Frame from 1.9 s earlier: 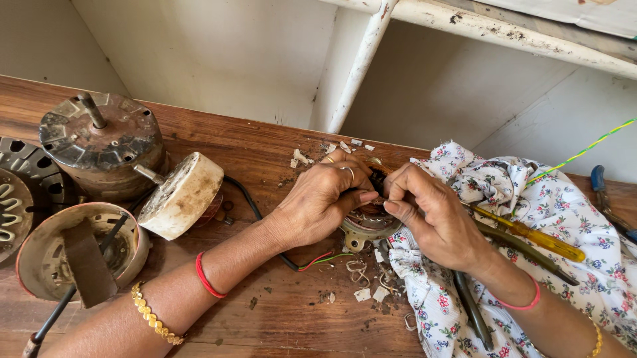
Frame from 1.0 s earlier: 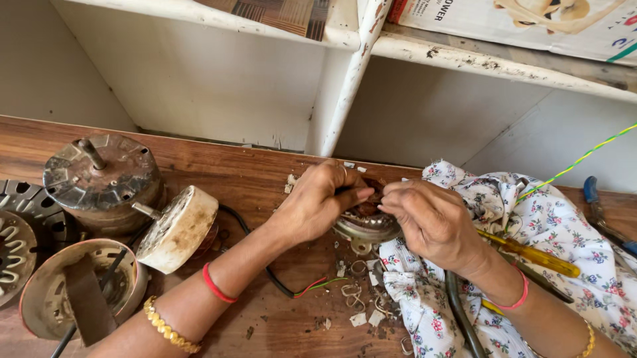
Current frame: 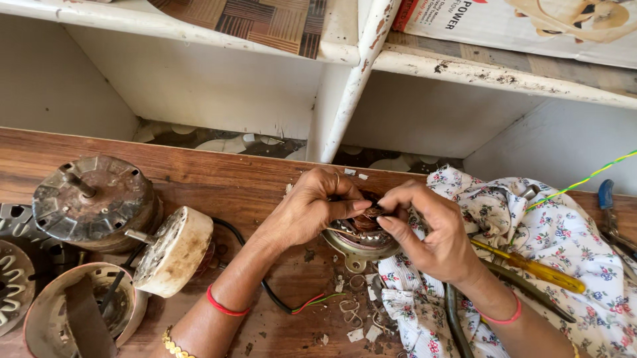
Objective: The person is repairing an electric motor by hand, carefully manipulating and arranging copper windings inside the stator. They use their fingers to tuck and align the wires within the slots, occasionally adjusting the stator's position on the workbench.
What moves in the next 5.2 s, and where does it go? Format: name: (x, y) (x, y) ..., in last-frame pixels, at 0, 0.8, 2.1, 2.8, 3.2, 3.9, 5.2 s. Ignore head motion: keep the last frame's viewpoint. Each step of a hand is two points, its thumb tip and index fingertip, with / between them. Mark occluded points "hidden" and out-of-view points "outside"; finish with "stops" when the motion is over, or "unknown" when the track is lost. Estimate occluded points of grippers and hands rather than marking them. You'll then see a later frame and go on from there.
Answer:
motor stator with copper windings: (363, 227) (364, 230) (363, 232) (361, 230) (363, 229) (363, 245) (352, 255)
left hand: (365, 207)/(359, 212) (369, 203)/(345, 213) (365, 205)/(354, 212) (362, 202)/(356, 209) (362, 204)/(355, 210) (367, 226)/(361, 230) (341, 255)/(351, 239)
right hand: (383, 220)/(387, 208) (382, 212)/(385, 219) (382, 231)/(395, 228) (377, 237)/(386, 231) (391, 221)/(389, 212) (386, 236)/(386, 235) (363, 247)/(368, 246)

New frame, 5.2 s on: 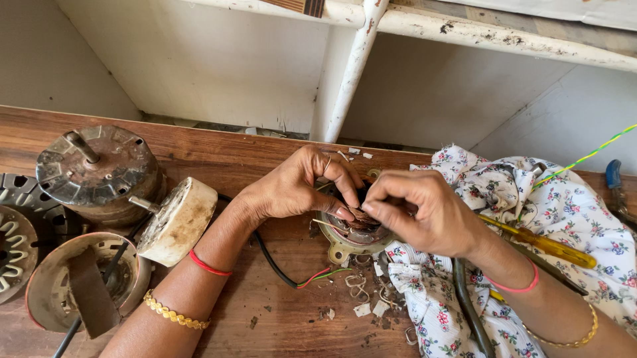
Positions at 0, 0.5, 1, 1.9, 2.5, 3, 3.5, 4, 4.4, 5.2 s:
left hand: (347, 222)/(357, 205) (343, 222)/(356, 206) (345, 224)/(357, 207) (350, 209)/(358, 203) (342, 220)/(353, 202) (345, 208)/(351, 195) (345, 206)/(352, 194) (346, 206)/(353, 194) (346, 203)/(353, 189) (345, 222)/(357, 192)
right hand: (369, 211)/(374, 211) (368, 218)/(376, 212) (378, 236)/(388, 228) (366, 213)/(378, 211) (369, 222)/(376, 217) (369, 213)/(371, 204) (374, 211)/(372, 206) (360, 215)/(362, 210) (356, 212)/(366, 207) (371, 212)/(370, 204)

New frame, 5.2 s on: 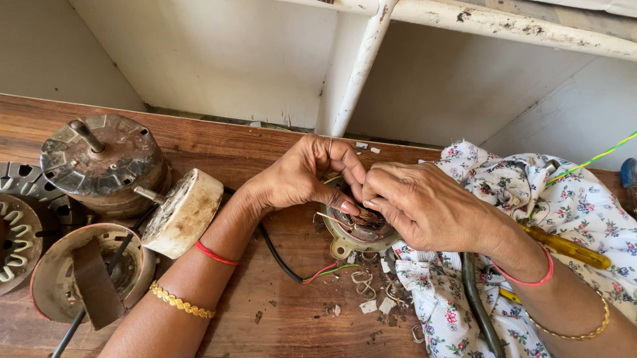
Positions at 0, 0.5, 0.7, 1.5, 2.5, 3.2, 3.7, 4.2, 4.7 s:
motor stator with copper windings: (362, 214) (363, 214) (362, 212) (365, 206) (371, 204) stops
left hand: (351, 215)/(363, 185) (354, 205)/(359, 185) (356, 173)/(362, 171) (353, 166)/(347, 160) (327, 178)/(336, 154) (315, 184)/(312, 182) (317, 179)/(315, 182) (316, 155)/(329, 146) (307, 98)/(321, 90)
right hand: (378, 206)/(376, 198) (372, 211)/(375, 203) (368, 223)/(376, 213) (373, 229)/(373, 205) (373, 223)/(380, 215) (373, 222)/(379, 212) (374, 223)/(378, 213) (374, 224)/(381, 214) (387, 212)/(391, 216)

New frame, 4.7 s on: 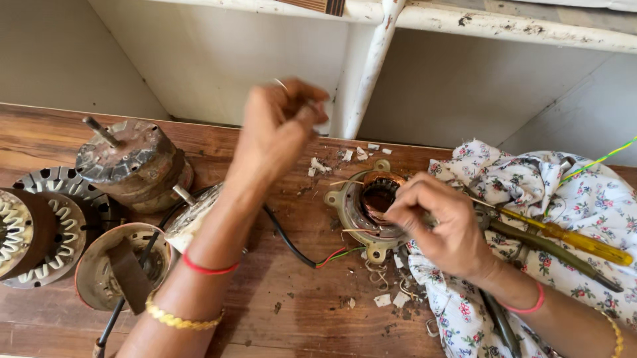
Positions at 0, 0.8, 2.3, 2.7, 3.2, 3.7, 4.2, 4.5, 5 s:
left hand: (312, 106)/(326, 98) (350, 179)/(356, 172) (351, 251)/(333, 238) (346, 252)/(344, 262) (389, 300)/(381, 304) (399, 311)/(391, 313) (371, 305)/(370, 303) (365, 293)/(363, 293) (365, 292)/(362, 294)
right hand: (392, 213)/(396, 217) (400, 224)/(395, 218) (390, 258)/(397, 227) (389, 257)/(393, 229) (401, 277)/(398, 264) (396, 276)/(398, 263) (390, 256)/(398, 244) (394, 244)/(398, 226) (403, 237)/(391, 231)

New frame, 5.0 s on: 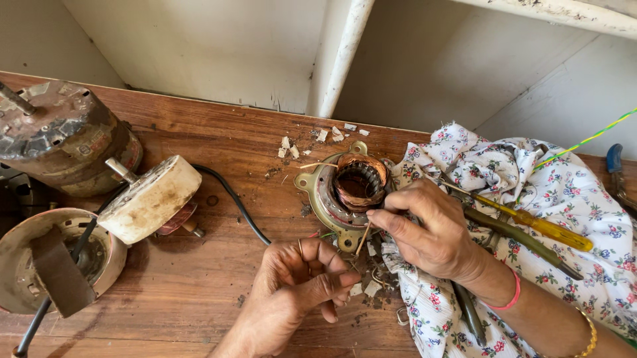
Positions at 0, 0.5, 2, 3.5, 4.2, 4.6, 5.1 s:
motor stator with copper windings: (352, 192) (355, 191) (355, 191) (346, 184) (344, 182) (343, 182) (350, 183)
left hand: (344, 279)/(341, 281) (348, 295)/(348, 289) (293, 191)/(295, 206) (316, 150)/(326, 148) (314, 154)/(327, 147) (315, 153)/(327, 147) (310, 148)/(324, 148)
right hand: (386, 220)/(373, 213) (378, 273)/(368, 249) (416, 175)/(412, 164) (367, 212)/(372, 199) (349, 205)/(354, 189) (348, 198)/(353, 190) (399, 170)/(380, 158)

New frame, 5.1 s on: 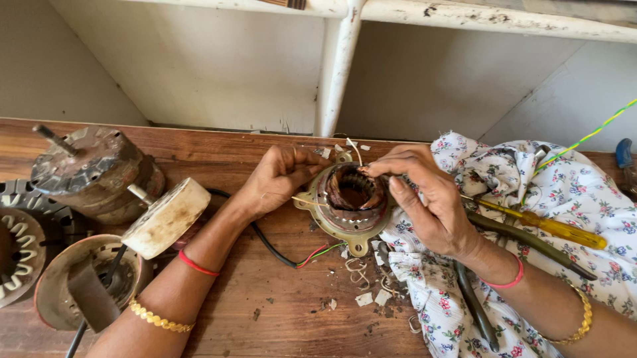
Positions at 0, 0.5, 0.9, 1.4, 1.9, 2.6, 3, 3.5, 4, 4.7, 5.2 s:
motor stator with copper windings: (352, 199) (350, 200) (351, 198) (356, 198) (360, 197) (354, 191) stops
left hand: (315, 169)/(328, 168) (297, 141)/(321, 149) (296, 156)/(312, 159) (310, 211)/(323, 188) (326, 209)/(330, 193) (321, 168)/(334, 177) (320, 176)/(337, 181) (318, 175)/(335, 186) stops
right hand: (393, 184)/(377, 175) (364, 208)/(364, 199) (363, 211)/(362, 203) (384, 200)/(368, 198) (391, 186)/(375, 190) (364, 216)/(360, 192) (384, 191)/(371, 168) (382, 186)/(371, 169) (379, 195)/(382, 169) (381, 199)/(382, 175) (381, 201)/(382, 177)

